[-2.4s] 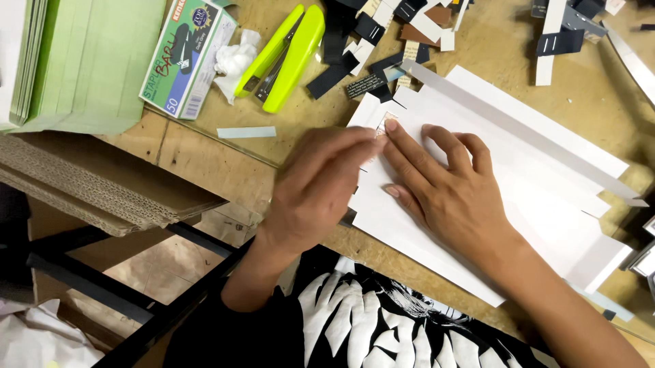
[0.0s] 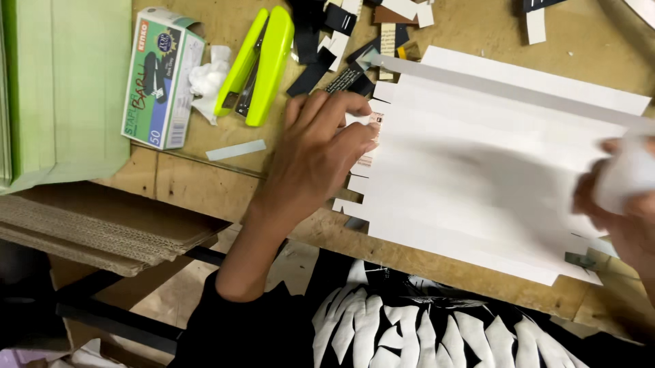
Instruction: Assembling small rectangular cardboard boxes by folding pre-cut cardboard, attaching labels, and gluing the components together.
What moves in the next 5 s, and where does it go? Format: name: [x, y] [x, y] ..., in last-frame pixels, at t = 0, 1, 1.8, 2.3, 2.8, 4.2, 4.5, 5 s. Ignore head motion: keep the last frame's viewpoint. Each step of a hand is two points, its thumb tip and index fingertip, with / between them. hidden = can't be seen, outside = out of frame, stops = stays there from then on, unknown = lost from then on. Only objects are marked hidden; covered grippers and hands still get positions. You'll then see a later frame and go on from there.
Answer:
translucent glue bottle: [624, 176] [499, 121] [530, 114] [525, 122] [487, 151] [510, 137] [530, 126] [502, 108]
left hand: [366, 146]/[367, 132] [382, 143]/[369, 115] [376, 145]/[371, 115] [367, 165]/[370, 127] [365, 151]/[373, 131] [369, 175]/[372, 150] [343, 181]/[346, 148] [272, 183]/[274, 165]
right hand: [594, 186]/[562, 137] [480, 115]/[491, 100] [513, 99]/[518, 96] [514, 103]/[516, 102] [465, 144]/[472, 133] [490, 121]/[493, 118] [519, 106]/[514, 103] [477, 127]/[492, 85]

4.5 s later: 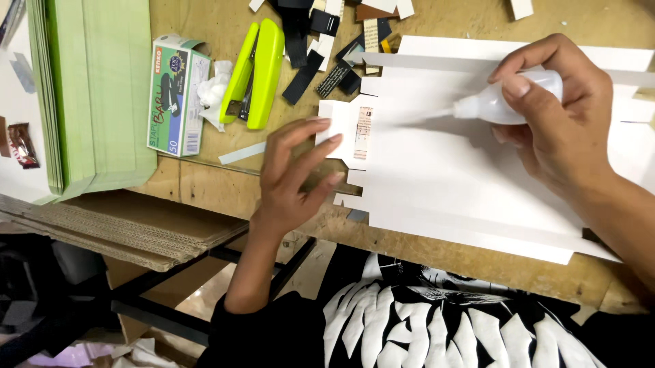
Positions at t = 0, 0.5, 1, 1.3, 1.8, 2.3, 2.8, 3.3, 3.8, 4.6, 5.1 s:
black and white cardboard box blank: [493, 150] [493, 150] [493, 150] [493, 150] [493, 150] [481, 133] [457, 107] [461, 132] [452, 128] [439, 134] [460, 154]
translucent glue bottle: [514, 99] [477, 79] [441, 41] outside outside stops
left hand: [340, 171]/[339, 139] [274, 176]/[275, 160] [279, 158]/[280, 144] [282, 159]/[283, 145] [265, 162]/[271, 149] [270, 159]/[275, 149] [335, 177]/[334, 162] [444, 79]/[446, 35] [421, 46]/outside [410, 70]/outside [445, 80]/[456, 19]
right hand: [506, 81]/[504, 79] [464, 107]/[475, 64] [427, 75]/[441, 40] [296, 20]/outside [221, 24]/outside [413, 50]/[414, 8] [510, 24]/[541, 1] [526, 51]/[524, 3] [482, 45]/outside [481, 59]/outside [492, 81]/[503, 6]

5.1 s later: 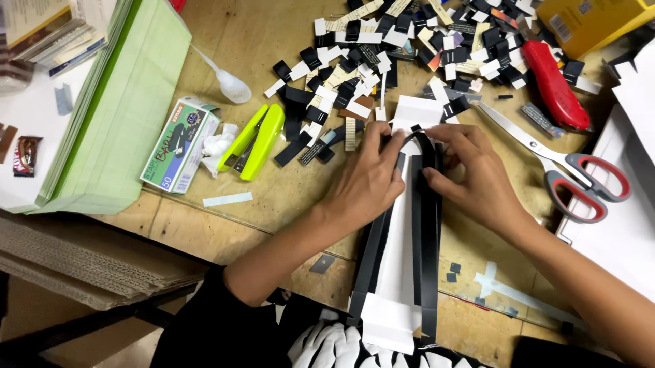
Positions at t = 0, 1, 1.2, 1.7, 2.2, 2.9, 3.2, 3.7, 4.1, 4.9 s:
black and white cardboard box blank: [401, 227] [413, 233] [415, 234] [416, 233] [407, 236] [403, 247] [404, 246] [403, 249] [401, 254] [395, 260]
left hand: [392, 171]/[401, 134] [399, 179]/[410, 157] [403, 171]/[405, 158] [413, 163]/[419, 153] [418, 158]/[411, 148] [408, 169]/[407, 133] [399, 167]/[403, 159] [403, 168]/[407, 159] [405, 170]/[405, 163] [403, 173]/[400, 168]
right hand: [424, 177]/[430, 133] [438, 197]/[444, 158] [437, 197]/[443, 158] [435, 196]/[438, 160] [435, 184]/[433, 165] [433, 188]/[434, 169] [439, 184]/[456, 163] [427, 177]/[430, 169] [421, 179]/[426, 171] [420, 181]/[446, 162]

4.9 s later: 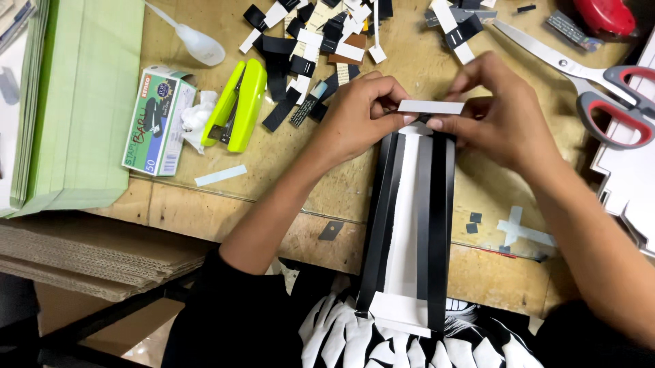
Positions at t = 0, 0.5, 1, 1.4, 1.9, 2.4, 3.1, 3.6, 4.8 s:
black and white cardboard box blank: [409, 217] [409, 216] [410, 218] [410, 217] [410, 226] [409, 225] [409, 227] [407, 233] [402, 239]
left hand: [410, 118]/[406, 112] [412, 117]/[400, 114] [412, 123]/[403, 112] [408, 126]/[405, 115] [396, 131]/[412, 119] [407, 136]/[405, 125] [410, 144]/[402, 130] [410, 145]/[400, 134] [398, 151]/[383, 147]
right hand: [430, 124]/[459, 98] [429, 127]/[438, 109] [434, 129]/[434, 121] [445, 126]/[456, 100] [454, 132]/[449, 126] [438, 138]/[452, 133] [432, 144]/[439, 135] [430, 145]/[441, 137] [432, 151]/[439, 144]

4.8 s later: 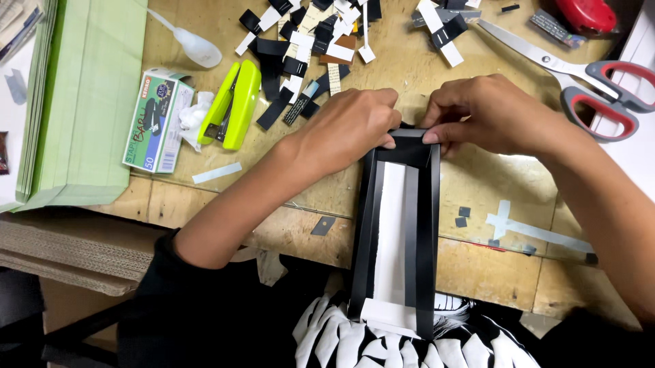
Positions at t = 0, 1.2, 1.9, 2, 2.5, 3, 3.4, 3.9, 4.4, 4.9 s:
black and white cardboard box blank: [396, 230] [405, 219] [398, 227] [397, 227] [395, 226] [405, 221] [454, 157] [465, 162] [471, 165] [471, 162]
left hand: [391, 144]/[377, 140] [388, 136]/[397, 117] [364, 118]/[369, 131] [377, 124]/[374, 129] [367, 115]/[370, 133] [365, 133]/[358, 127] [344, 174]/[344, 132] [374, 240]/[366, 199] [384, 238]/[380, 198] [383, 239]/[382, 193]
right hand: [424, 143]/[430, 137] [436, 155]/[426, 121] [424, 135]/[430, 134] [419, 139]/[426, 134] [421, 136]/[428, 139] [410, 141]/[412, 119] [435, 146]/[406, 131] [398, 236]/[411, 189] [396, 242]/[391, 213] [401, 240]/[395, 223]

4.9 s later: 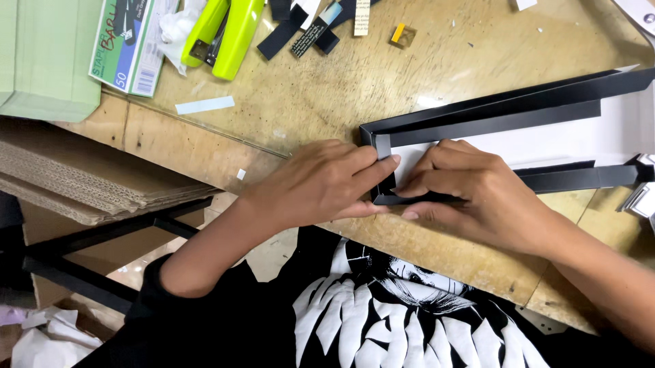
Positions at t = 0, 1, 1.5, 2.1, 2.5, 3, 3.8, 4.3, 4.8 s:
black and white cardboard box blank: [510, 141] [481, 141] [472, 142] [468, 142] [469, 142] [482, 143] [438, 108] [426, 99] [425, 108]
left hand: [382, 211]/[391, 160] [387, 204]/[385, 165] [395, 198]/[385, 162] [392, 196]/[380, 164] [387, 205]/[375, 166] [388, 200]/[383, 181] [405, 194]/[419, 183] [415, 235]/[437, 153] [425, 226]/[431, 183]
right hand: [404, 220]/[400, 198] [411, 212]/[396, 186] [415, 232]/[393, 188] [414, 208]/[400, 177] [397, 207]/[386, 182] [393, 174]/[398, 170] [474, 191]/[460, 173] [447, 222]/[446, 170] [448, 218]/[455, 200]

